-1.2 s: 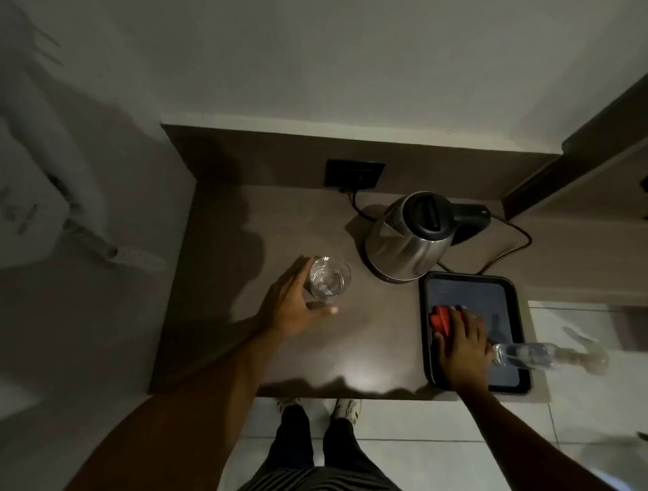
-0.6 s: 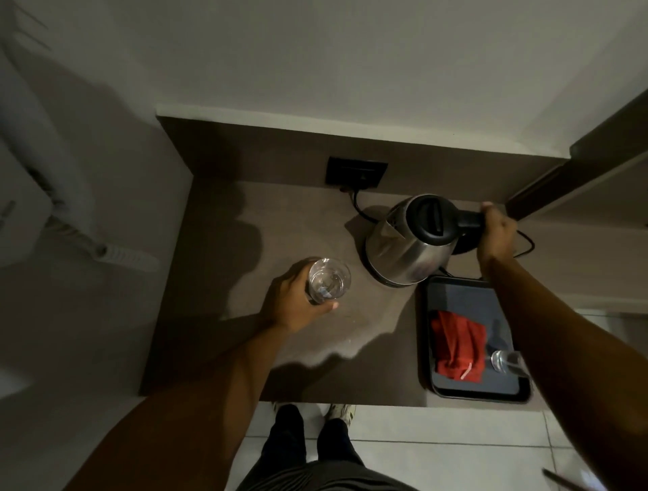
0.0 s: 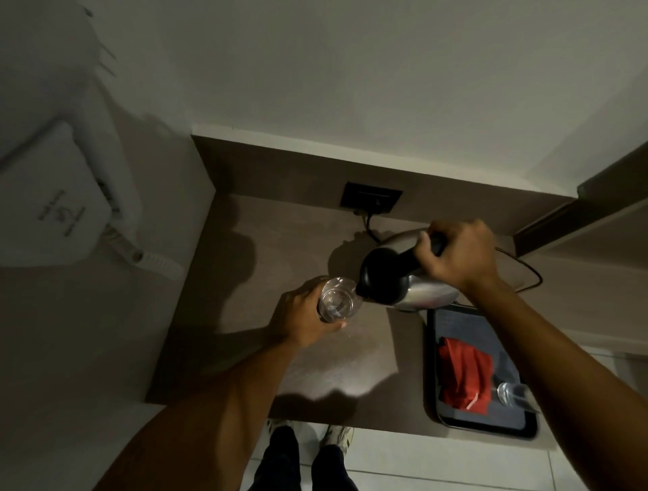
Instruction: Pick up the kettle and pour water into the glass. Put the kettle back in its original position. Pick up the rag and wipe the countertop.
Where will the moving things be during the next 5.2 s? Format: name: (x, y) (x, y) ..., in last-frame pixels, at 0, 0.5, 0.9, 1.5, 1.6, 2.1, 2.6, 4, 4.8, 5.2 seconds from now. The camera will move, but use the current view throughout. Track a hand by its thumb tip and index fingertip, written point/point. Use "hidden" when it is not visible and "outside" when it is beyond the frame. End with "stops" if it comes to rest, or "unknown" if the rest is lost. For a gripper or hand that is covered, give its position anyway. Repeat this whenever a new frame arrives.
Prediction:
stainless steel electric kettle: (410, 271) (412, 268) (420, 260) (433, 253) (434, 252) (420, 266) (418, 262) (430, 263) stops
red rag: (465, 375) (465, 375) (465, 375) (465, 375) (465, 375) (465, 375) (465, 375) (461, 362) (374, 325) (373, 336)
left hand: (348, 325)/(332, 279) (348, 324)/(330, 277) (347, 324)/(333, 279) (345, 324)/(332, 278) (345, 324)/(331, 278) (346, 323)/(330, 277) (344, 324)/(330, 275) (338, 327)/(320, 278) (255, 335)/(248, 305) (254, 335)/(247, 305)
right hand: (423, 231)/(431, 250) (398, 222)/(423, 241) (405, 211)/(434, 228) (415, 198)/(451, 215) (414, 199)/(452, 215) (422, 212)/(444, 235) (478, 226)/(469, 243) (443, 369)/(463, 346) (363, 339)/(386, 324) (375, 361)/(380, 328)

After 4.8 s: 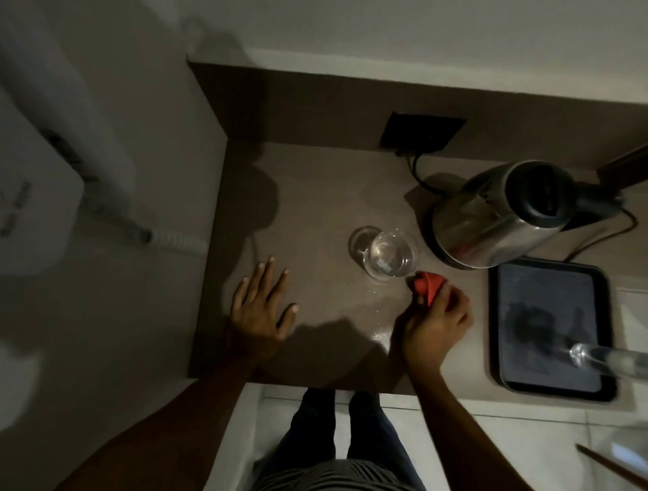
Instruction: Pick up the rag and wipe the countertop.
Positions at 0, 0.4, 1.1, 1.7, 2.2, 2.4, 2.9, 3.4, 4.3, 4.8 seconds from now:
red rag: (429, 289) (423, 302) (373, 311) (363, 296) (445, 306) (318, 343) (302, 369) (420, 315) (373, 385) (358, 357)
left hand: (293, 304)/(282, 271) (293, 303)/(281, 272) (298, 285)/(288, 251) (292, 306)/(284, 272) (290, 305)/(283, 273) (287, 303)/(283, 272) (287, 304)/(283, 271) (287, 304)/(283, 274) (288, 300)/(283, 278) (287, 297)/(280, 277)
right hand: (417, 303)/(443, 285) (429, 325)/(434, 290) (367, 316)/(375, 303) (345, 312)/(371, 293) (435, 322)/(463, 302) (319, 358)/(321, 332) (321, 374)/(312, 351) (431, 319)/(425, 306) (380, 357)/(377, 340) (367, 353)/(350, 342)

